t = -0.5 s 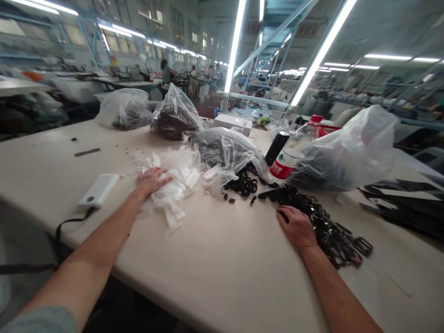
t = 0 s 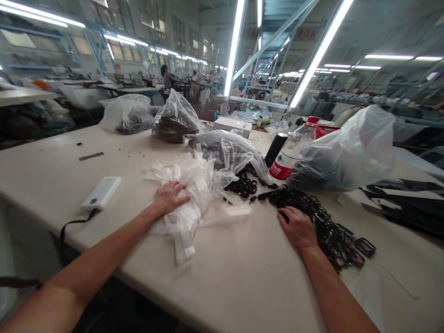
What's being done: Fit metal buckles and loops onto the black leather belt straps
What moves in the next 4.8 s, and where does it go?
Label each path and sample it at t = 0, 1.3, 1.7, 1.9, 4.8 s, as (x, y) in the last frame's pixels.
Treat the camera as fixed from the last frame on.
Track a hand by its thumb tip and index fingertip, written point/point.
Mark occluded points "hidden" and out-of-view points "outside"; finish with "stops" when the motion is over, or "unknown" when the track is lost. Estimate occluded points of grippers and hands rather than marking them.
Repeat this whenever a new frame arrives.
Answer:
pile of white plastic wrappers: (187, 197) (225, 209) (200, 219) (186, 214) hidden
pile of small brown loops: (321, 239) (323, 260) stops
pile of black rings: (243, 185) (243, 185) (243, 185) (243, 185) (244, 207)
clear plastic bag of black rings: (228, 152) (228, 152) (228, 152) (228, 152) (221, 164)
left hand: (188, 197)/(185, 187) (216, 208)/(216, 193) (202, 248)/(208, 207) (204, 274)/(219, 238) (229, 184)/(231, 171)
right hand: (279, 214)/(278, 211) (247, 199)/(249, 187) (202, 208)/(204, 196) (195, 199)/(195, 190) (228, 183)/(233, 175)

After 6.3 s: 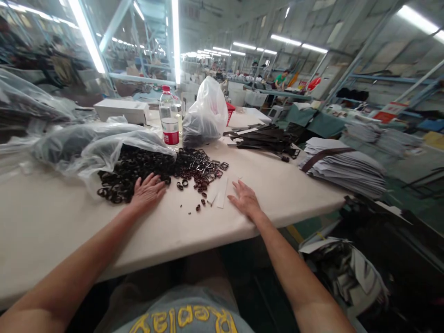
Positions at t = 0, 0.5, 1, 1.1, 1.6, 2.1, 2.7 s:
pile of small brown loops: (201, 186) (201, 186) (201, 186) (201, 186) (201, 186) (196, 185) (184, 188)
pile of black rings: (135, 174) (119, 165) (118, 166) (114, 165) stops
left hand: (163, 189)/(165, 183) (136, 176)/(137, 178) (125, 175)/(128, 174) (127, 176)/(129, 173) (129, 173)/(129, 167) (129, 171)/(129, 167) (178, 202)/(182, 195)
right hand: (230, 196)/(234, 183) (219, 195)/(221, 183) (212, 175)/(216, 169) (208, 169)/(212, 162) (192, 159)/(195, 152) (182, 181)/(184, 170) (183, 189)/(183, 184)

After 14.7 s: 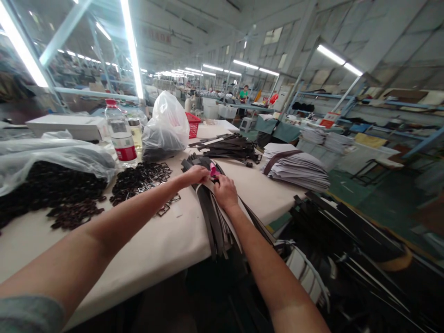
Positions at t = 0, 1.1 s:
left hand: (211, 174)/(205, 177) (198, 170)/(193, 163)
right hand: (217, 183)/(215, 177) (226, 167)/(223, 168)

